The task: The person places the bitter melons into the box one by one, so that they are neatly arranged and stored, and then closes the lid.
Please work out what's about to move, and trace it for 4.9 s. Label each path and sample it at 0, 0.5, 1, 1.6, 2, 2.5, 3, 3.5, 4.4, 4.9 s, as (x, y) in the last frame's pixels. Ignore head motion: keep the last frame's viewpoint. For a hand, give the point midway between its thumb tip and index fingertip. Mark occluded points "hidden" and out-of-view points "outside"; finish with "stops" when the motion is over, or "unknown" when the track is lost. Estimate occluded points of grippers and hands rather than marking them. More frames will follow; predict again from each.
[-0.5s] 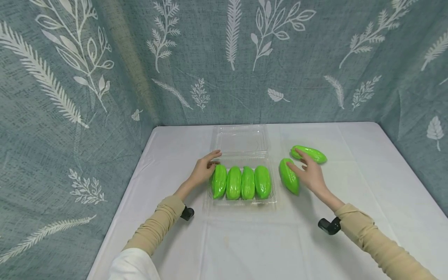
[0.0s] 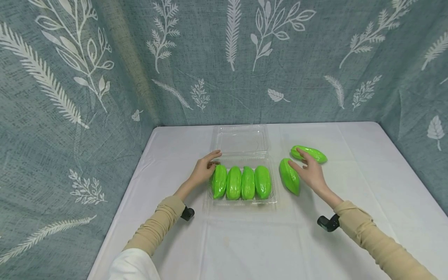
green bitter melon: (290, 177) (290, 177) (290, 177) (290, 176) (291, 175) (291, 176) (291, 176) (291, 175) (295, 168) (297, 163)
right hand: (283, 154) (280, 158) (279, 162) (277, 165) (278, 166) unknown

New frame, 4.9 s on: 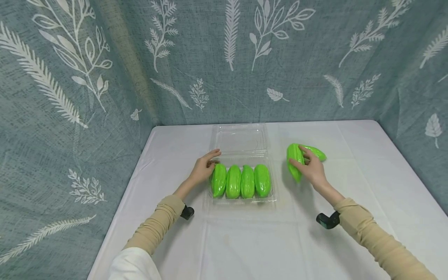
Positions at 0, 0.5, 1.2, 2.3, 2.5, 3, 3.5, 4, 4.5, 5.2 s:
green bitter melon: (295, 161) (289, 161) (277, 160) (260, 161) (255, 162) (247, 165) (239, 167) (232, 173) (230, 173) (226, 175)
right hand: (284, 152) (279, 151) (267, 150) (249, 151) (246, 152) (238, 154) (229, 156) (222, 161) (219, 162) (216, 166)

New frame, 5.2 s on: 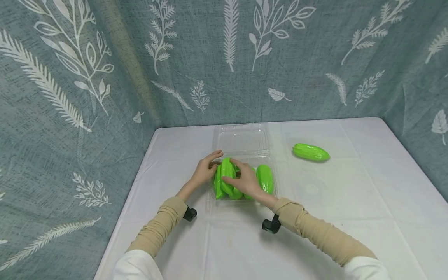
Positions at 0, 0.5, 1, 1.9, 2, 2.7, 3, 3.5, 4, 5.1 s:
right hand: (218, 167) (219, 166) (220, 166) (229, 161) (229, 161) (236, 155) (242, 153) (253, 147) (265, 144) (289, 138)

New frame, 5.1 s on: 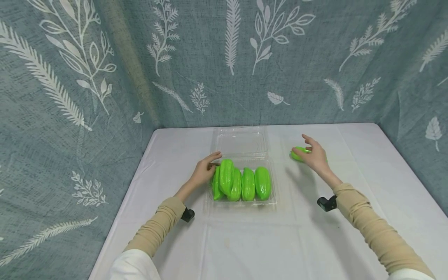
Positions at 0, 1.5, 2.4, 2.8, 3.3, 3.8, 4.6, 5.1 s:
green bitter melon: (307, 156) (308, 154) (308, 153) (310, 151) (305, 149) (302, 149) (294, 150) (283, 151)
right hand: (288, 141) (298, 153) (300, 153) (300, 150) (298, 148) (294, 147) (287, 147) (277, 149)

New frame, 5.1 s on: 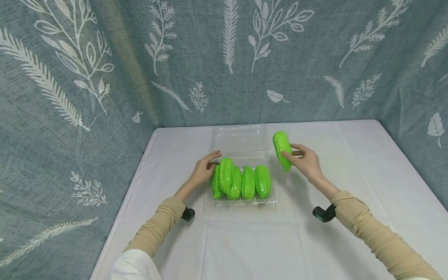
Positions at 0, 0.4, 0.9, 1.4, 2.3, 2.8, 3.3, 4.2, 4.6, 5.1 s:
green bitter melon: (283, 150) (274, 154) (266, 159) (258, 167) (252, 173) (252, 175) stops
left hand: (210, 158) (210, 158) (209, 158) (210, 158) (209, 159) (210, 158) (210, 158) (208, 154) (204, 149) (203, 149)
right hand: (276, 148) (269, 152) (261, 157) (253, 164) (246, 170) (245, 169) (245, 170) (258, 160) (267, 151) (263, 150)

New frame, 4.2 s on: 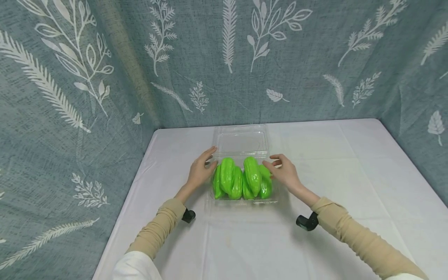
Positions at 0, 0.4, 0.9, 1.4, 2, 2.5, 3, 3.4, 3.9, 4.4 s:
clear plastic clamshell box: (242, 170) (242, 170) (242, 170) (243, 170) (242, 171) (244, 177) (245, 180) (250, 167) (254, 161) (253, 161)
left hand: (208, 154) (204, 149) (203, 149) (207, 148) (203, 151) (199, 159) (207, 161) (214, 149) (216, 143) (212, 175)
right hand: (258, 159) (267, 150) (263, 149) (262, 147) (265, 142) (263, 151) (263, 160) (275, 154) (275, 180) (275, 180)

